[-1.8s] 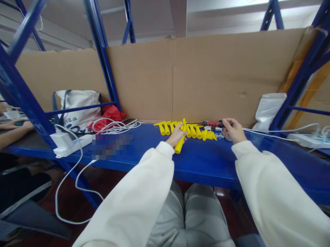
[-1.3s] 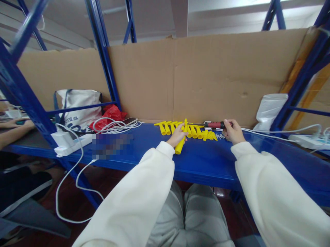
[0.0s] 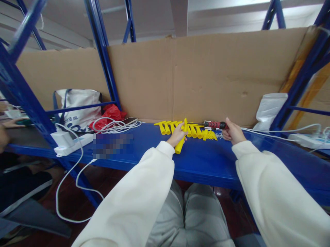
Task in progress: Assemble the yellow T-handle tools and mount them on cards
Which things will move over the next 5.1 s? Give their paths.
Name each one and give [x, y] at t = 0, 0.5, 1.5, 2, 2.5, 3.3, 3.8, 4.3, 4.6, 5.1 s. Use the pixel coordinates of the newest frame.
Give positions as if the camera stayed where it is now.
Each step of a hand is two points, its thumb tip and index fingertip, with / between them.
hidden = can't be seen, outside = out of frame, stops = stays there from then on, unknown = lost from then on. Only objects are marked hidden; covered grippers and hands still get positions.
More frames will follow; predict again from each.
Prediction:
red and black screwdriver: [214, 125] [214, 124] [214, 126] [214, 126] [214, 125] [215, 122] [205, 136] [201, 142] stops
yellow T-handle: [182, 138] [182, 138] [182, 138] [182, 138] [183, 138] [182, 137] [184, 137] [188, 139] stops
left hand: [189, 130]/[184, 122] [188, 132]/[185, 123] [189, 131]/[184, 122] [190, 130]/[185, 122] [189, 131]/[185, 122] [188, 131]/[183, 121] [189, 134]/[189, 122] [195, 137]/[197, 123] [198, 139]/[200, 125] [200, 140]/[202, 126]
right hand: [221, 117]/[223, 124] [220, 119]/[224, 123] [221, 118]/[223, 125] [219, 119]/[222, 124] [221, 118]/[224, 123] [223, 116]/[226, 123] [207, 134]/[212, 135] [201, 132]/[203, 132] [200, 128]/[202, 129] [201, 128]/[205, 130]

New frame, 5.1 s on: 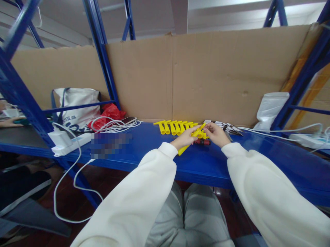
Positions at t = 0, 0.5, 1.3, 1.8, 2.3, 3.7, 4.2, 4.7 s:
yellow T-handle: [189, 140] [187, 138] [201, 131] [208, 132] [216, 133] [188, 137] stops
left hand: [199, 139]/[202, 125] [193, 135]/[195, 121] [208, 125]/[205, 120] unknown
right hand: [200, 127]/[205, 129] [220, 129]/[221, 131] [223, 132]/[223, 134] [233, 128]/[232, 128] [229, 128]/[227, 129] [227, 132]/[227, 132] unknown

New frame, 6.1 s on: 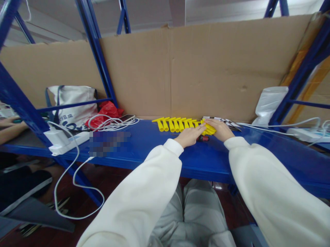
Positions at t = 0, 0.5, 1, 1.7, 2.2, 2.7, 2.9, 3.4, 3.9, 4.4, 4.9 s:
yellow T-handle: [192, 132] [192, 132] [192, 132] [192, 131] [207, 123] [177, 117] [178, 122] [178, 125] [179, 126] [181, 121] [202, 122]
flat yellow clamp plate: [210, 128] [219, 117] [210, 127] hidden hidden hidden hidden hidden hidden hidden hidden
left hand: [194, 134]/[206, 127] [193, 134]/[206, 127] [192, 133]/[204, 126] [192, 132]/[204, 124] [195, 131]/[204, 123] [178, 121]/[181, 119] [179, 124]/[182, 123] [184, 130]/[183, 120] [184, 130]/[184, 122] [184, 120]/[182, 116] [200, 127]/[203, 119]
right hand: [209, 128]/[201, 122] [215, 122]/[214, 122] [210, 126]/[210, 123] [203, 120]/[204, 120] [218, 116]/[220, 113] [216, 117]/[217, 119] [213, 118]/[216, 120] [212, 123]/[211, 125] [211, 125]/[210, 127] [210, 125]/[210, 126] [222, 111]/[219, 116]

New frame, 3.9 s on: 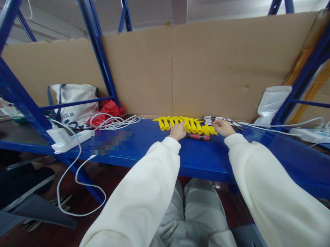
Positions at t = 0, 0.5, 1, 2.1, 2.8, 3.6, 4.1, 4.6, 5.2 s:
yellow T-handle: [179, 125] [182, 120] [203, 121] [201, 123] [191, 125] [188, 127] [188, 127] [188, 127] [187, 130]
metal scraper blade: hidden hidden hidden hidden hidden [228, 129] [227, 129] [216, 127] [201, 124]
left hand: [184, 129]/[185, 121] [185, 119]/[183, 115] [201, 126]/[204, 118] [196, 131]/[196, 125] [193, 126]/[192, 124] [192, 127]/[190, 126] [192, 128]/[190, 126] [192, 128]/[190, 126] [195, 129]/[193, 127]
right hand: [212, 124]/[211, 126] [211, 124]/[211, 126] [223, 110]/[220, 115] [212, 117]/[212, 114] [200, 124]/[197, 122] [224, 129]/[228, 129] [222, 128]/[230, 128] unknown

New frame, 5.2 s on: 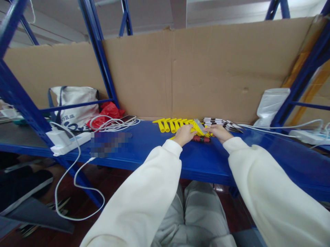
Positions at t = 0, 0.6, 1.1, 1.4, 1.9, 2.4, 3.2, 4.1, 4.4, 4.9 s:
flat yellow clamp plate: hidden hidden hidden hidden [211, 131] [212, 128] [208, 127] [204, 130] stops
left hand: [195, 131]/[193, 129] [195, 131]/[199, 127] [195, 132]/[201, 127] [196, 132]/[200, 127] [196, 130]/[200, 126] [196, 131]/[200, 127] [197, 133]/[200, 129] [199, 134]/[200, 126] [199, 134]/[201, 127] [198, 131]/[200, 129]
right hand: [198, 128]/[205, 132] [200, 129]/[204, 133] [201, 128]/[204, 132] [215, 129]/[212, 131] [209, 133]/[211, 134] [216, 125]/[215, 127] [204, 122]/[207, 124] [197, 125]/[205, 129] [197, 124]/[206, 129] [201, 124]/[207, 127]

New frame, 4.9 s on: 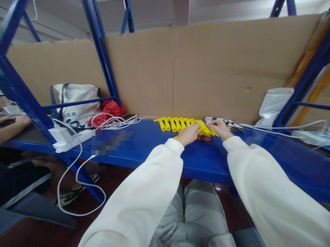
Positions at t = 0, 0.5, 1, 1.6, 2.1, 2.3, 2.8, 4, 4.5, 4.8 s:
flat yellow clamp plate: [204, 128] [204, 128] [203, 129] [204, 129] [204, 129] [203, 131] [206, 134] [203, 130] stops
left hand: [199, 130]/[201, 128] [198, 130]/[202, 126] [197, 130]/[201, 126] [199, 131]/[202, 127] [198, 131]/[201, 128] [199, 133]/[201, 130] [202, 135]/[204, 133] [198, 132]/[201, 124] [193, 130]/[197, 122] [193, 130]/[197, 122]
right hand: [201, 123]/[207, 126] [201, 126]/[204, 129] [220, 128]/[219, 129] [222, 133]/[221, 134] [220, 135]/[219, 136] [215, 130]/[215, 131] [204, 127]/[205, 129] [199, 126]/[205, 130] [214, 125]/[212, 127] [226, 131]/[227, 133]

